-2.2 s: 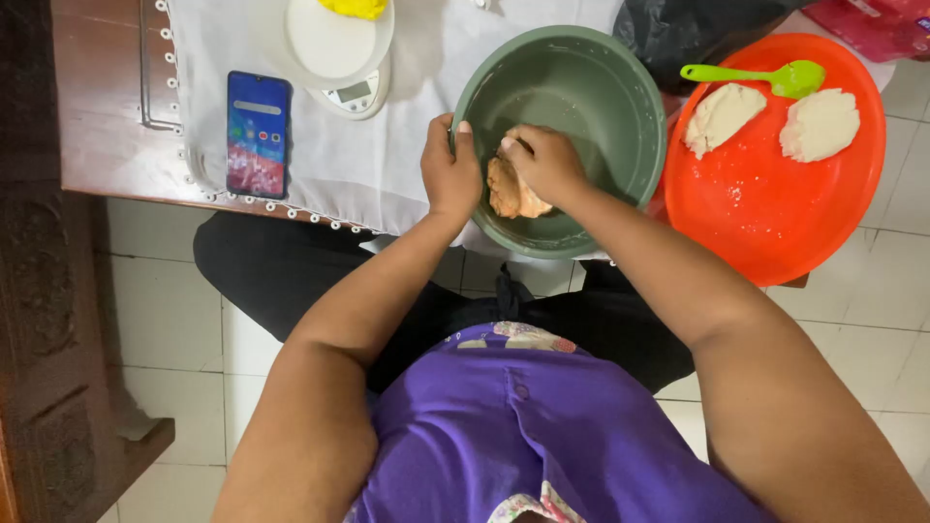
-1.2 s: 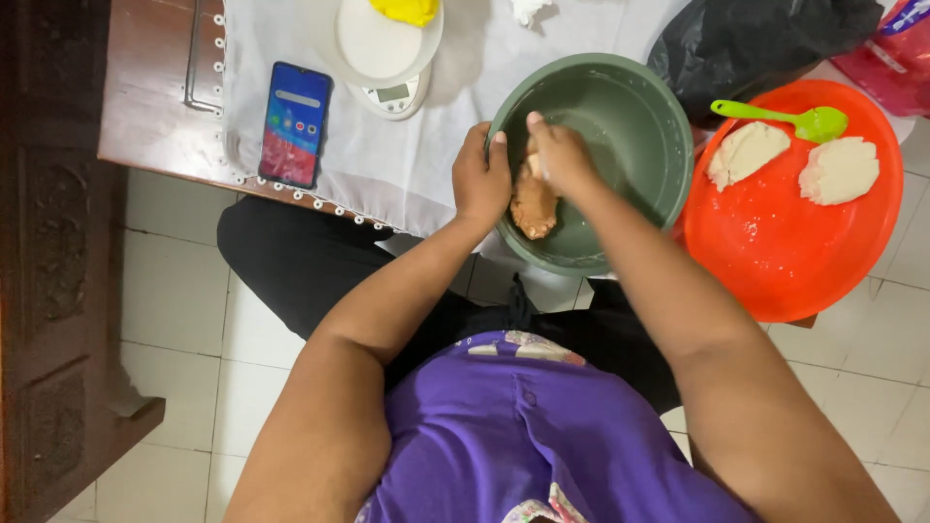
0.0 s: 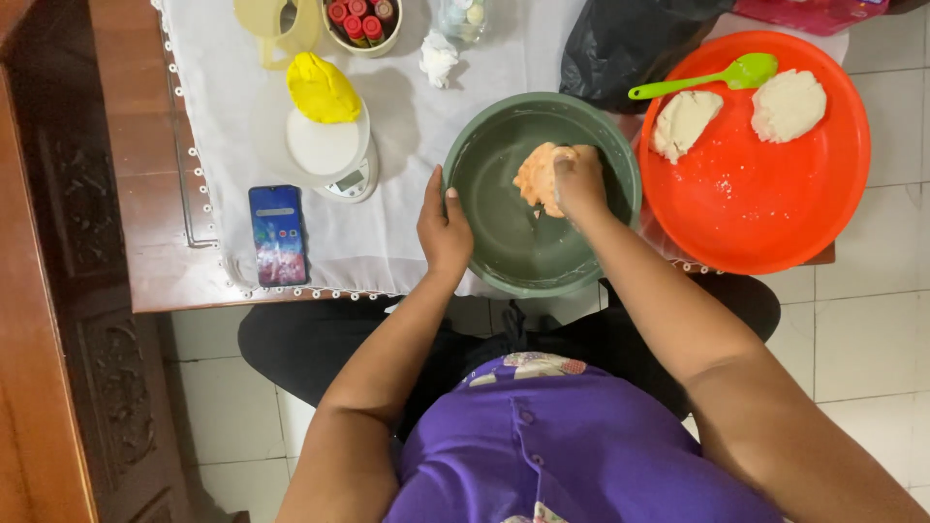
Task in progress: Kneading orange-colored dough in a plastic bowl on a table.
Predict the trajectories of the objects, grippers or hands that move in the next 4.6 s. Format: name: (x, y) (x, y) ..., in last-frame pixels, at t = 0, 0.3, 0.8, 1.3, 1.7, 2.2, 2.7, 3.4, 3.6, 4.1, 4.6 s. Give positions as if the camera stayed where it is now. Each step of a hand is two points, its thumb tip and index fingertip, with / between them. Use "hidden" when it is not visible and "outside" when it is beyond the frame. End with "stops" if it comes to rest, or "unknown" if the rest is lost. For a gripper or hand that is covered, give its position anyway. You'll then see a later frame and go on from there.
orange dough lump: (545, 177) (498, 160) (513, 227) (496, 226) (482, 226) (507, 227) (502, 235) (504, 219) (507, 227) (491, 224) (500, 230)
green plastic bowl: (541, 195) (543, 190) (542, 199) (539, 197) (535, 196) (534, 192) (537, 193) (530, 192) (527, 190) (525, 178) (530, 182)
right hand: (561, 155)/(566, 156) (504, 145)/(515, 136) (527, 181)/(523, 176) (454, 228)/(447, 212) (450, 203)/(452, 204) (470, 168)/(489, 192) (475, 236)/(476, 228) (486, 190)/(491, 192) (494, 197)/(485, 188) (453, 219)/(454, 208) (451, 172)/(464, 194)

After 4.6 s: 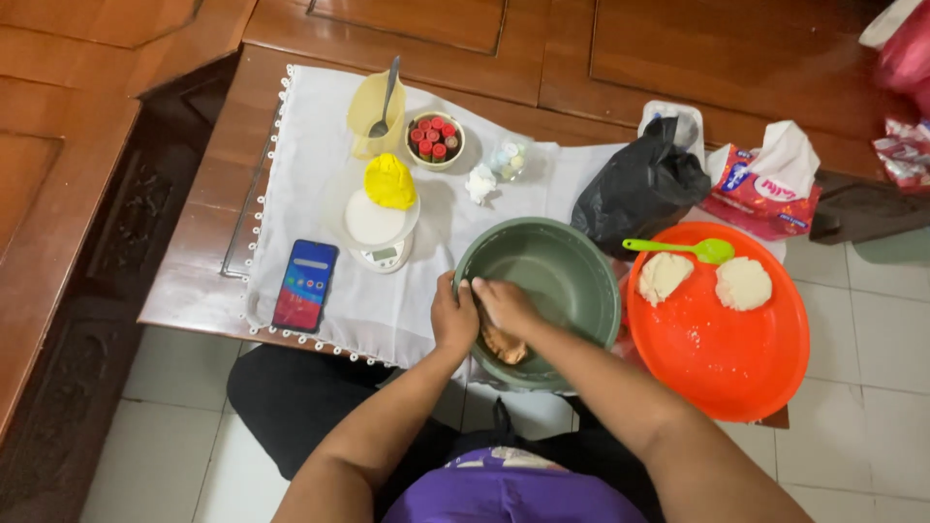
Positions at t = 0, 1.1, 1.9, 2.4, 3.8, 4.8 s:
green plastic bowl: (538, 302) (542, 306) (543, 322) (538, 326) (551, 311) (545, 317)
left hand: (464, 283)/(456, 273) (467, 302)/(460, 298) (472, 287)/(467, 305) (465, 287)/(459, 307) (475, 283)/(467, 298) (469, 297)/(466, 310)
right hand: (474, 279)/(477, 300) (476, 310)/(484, 322) (466, 324)/(470, 321) (465, 310)/(466, 312) (477, 313)/(496, 320) (473, 324)/(485, 333)

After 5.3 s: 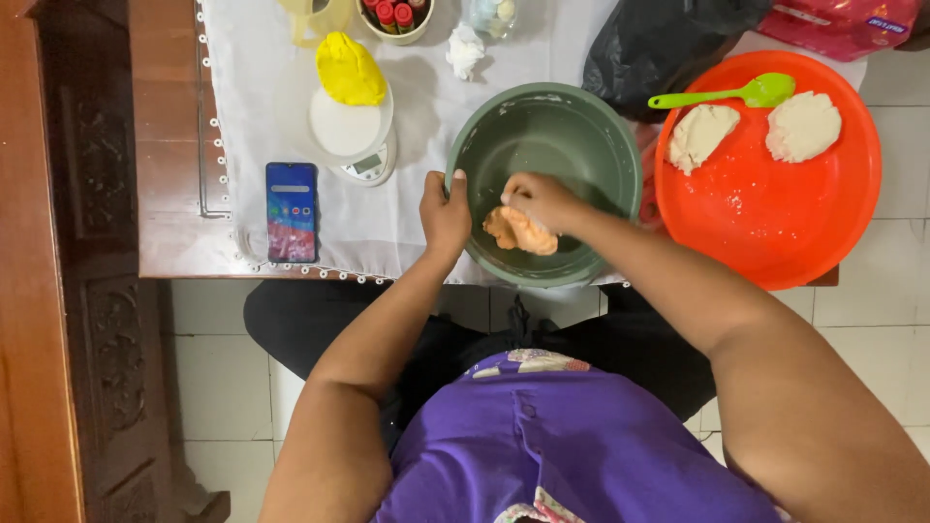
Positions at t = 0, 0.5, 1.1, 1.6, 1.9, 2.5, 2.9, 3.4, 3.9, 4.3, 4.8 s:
orange dough lump: (520, 228) (506, 247) (524, 232) (521, 225) (518, 219) (501, 180) (523, 225) (515, 235) (507, 246) (527, 245) (512, 232)
left hand: (455, 176)/(453, 193) (465, 172)/(461, 185) (461, 171)/(460, 188) (464, 168)/(460, 184) (463, 178)/(460, 193) (469, 174)/(460, 150) (469, 174)/(463, 151) (469, 173)/(460, 150) (467, 178)/(461, 156) (467, 176)/(460, 154) (466, 175)/(458, 149)
right hand: (507, 203)/(505, 198) (465, 220)/(476, 212) (491, 186)/(506, 200) (489, 239)/(498, 232) (475, 230)/(492, 230) (504, 149)/(512, 153) (522, 182)/(517, 168) (469, 220)/(472, 210) (475, 189)/(473, 198) (517, 223)/(518, 224) (470, 226)/(493, 222)

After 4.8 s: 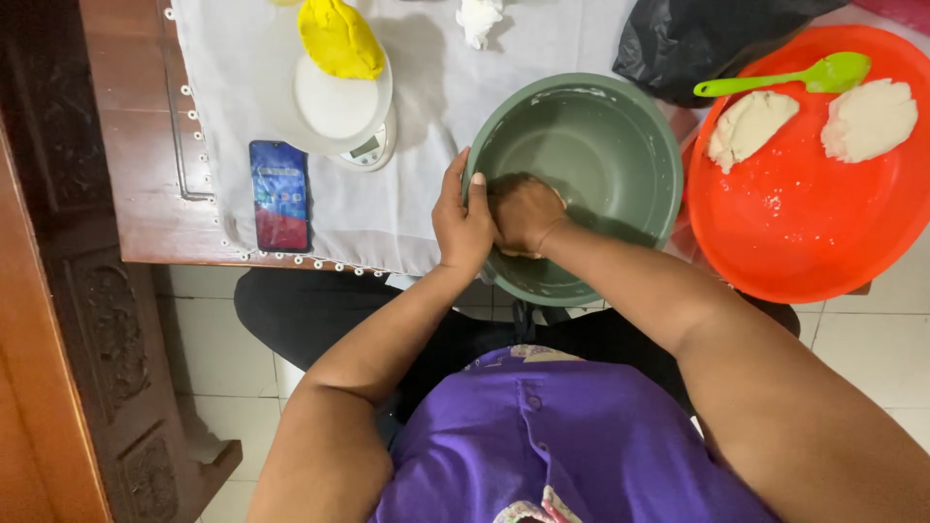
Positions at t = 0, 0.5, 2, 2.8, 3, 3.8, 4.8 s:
orange dough lump: (520, 230) (536, 222) (534, 227) (541, 225) (536, 238) (525, 243) (531, 221)
left hand: (472, 176)/(465, 146) (467, 172)/(463, 156) (470, 169)/(462, 154) (460, 179)/(451, 168) (465, 180)/(457, 169) (461, 176)/(452, 165) (460, 170)/(453, 163)
right hand: (476, 223)/(500, 217) (524, 186)/(524, 182) (506, 238)/(510, 228) (529, 195)/(539, 199) (527, 200)/(521, 191) (484, 196)/(489, 197) (481, 223)/(506, 221)

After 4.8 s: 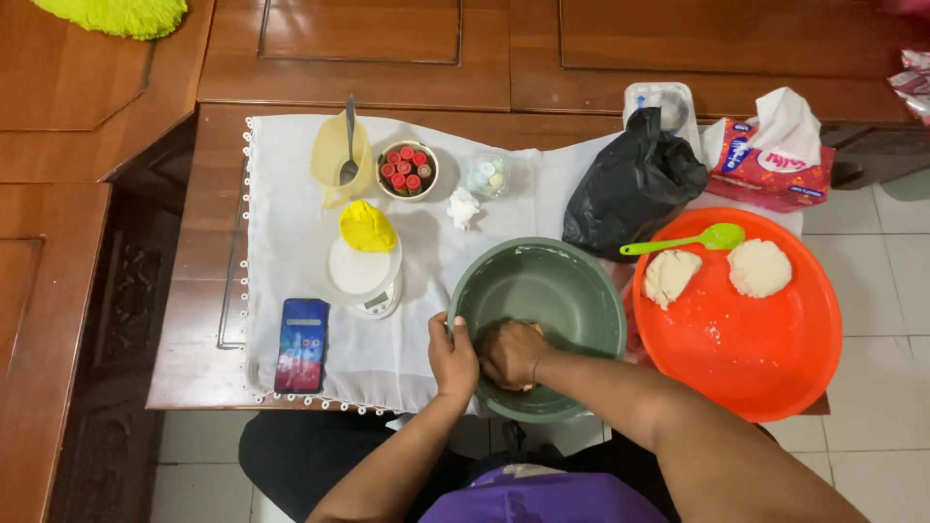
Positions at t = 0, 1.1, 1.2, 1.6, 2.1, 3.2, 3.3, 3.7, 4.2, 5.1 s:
orange dough lump: (517, 360) (501, 371) (509, 381) (535, 370) (507, 372) hidden hidden (505, 365) (510, 374) (531, 375)
left hand: (456, 321)/(451, 315) (456, 325)/(455, 337) (456, 325)/(454, 337) (458, 322)/(455, 335) (459, 327)/(457, 338) (460, 316)/(459, 324) (461, 317)/(459, 325) (458, 316)/(454, 324) (465, 314)/(463, 325) (461, 319)/(460, 330)
right hand: (476, 364)/(496, 361) (464, 348)/(469, 350) (466, 349)/(468, 347) (509, 333)/(514, 333) (484, 379)/(491, 370) (467, 347)/(469, 336) (460, 347)/(463, 339) (475, 311)/(486, 336) (486, 379)/(499, 379) (510, 341)/(511, 336)

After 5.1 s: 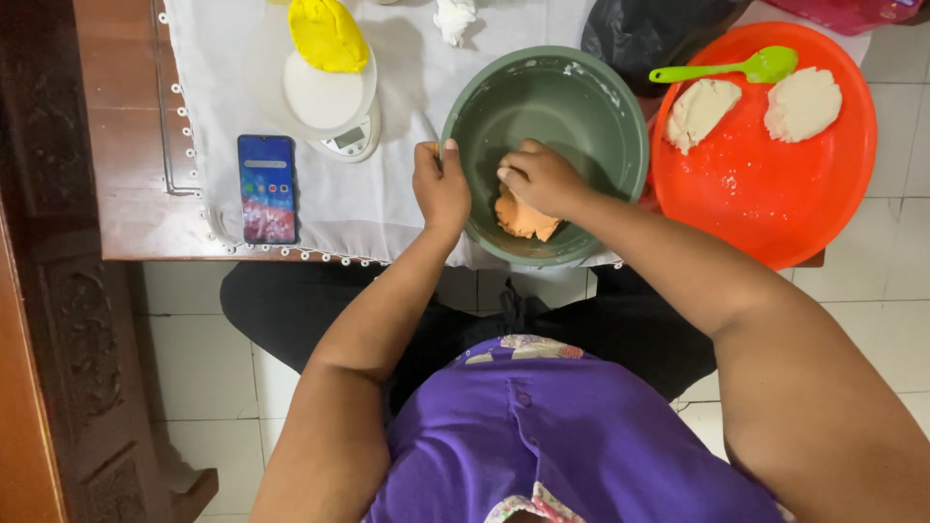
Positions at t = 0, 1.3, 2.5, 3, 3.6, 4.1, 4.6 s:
orange dough lump: (525, 212) (515, 220) (487, 194) (479, 190) (502, 208) (493, 199) (507, 195)
right hand: (503, 174)/(504, 170) (504, 205)/(511, 207) (479, 171)/(466, 159) (452, 159)/(458, 163) (484, 209)/(503, 214) (459, 185)/(481, 190) (500, 155)/(494, 145)

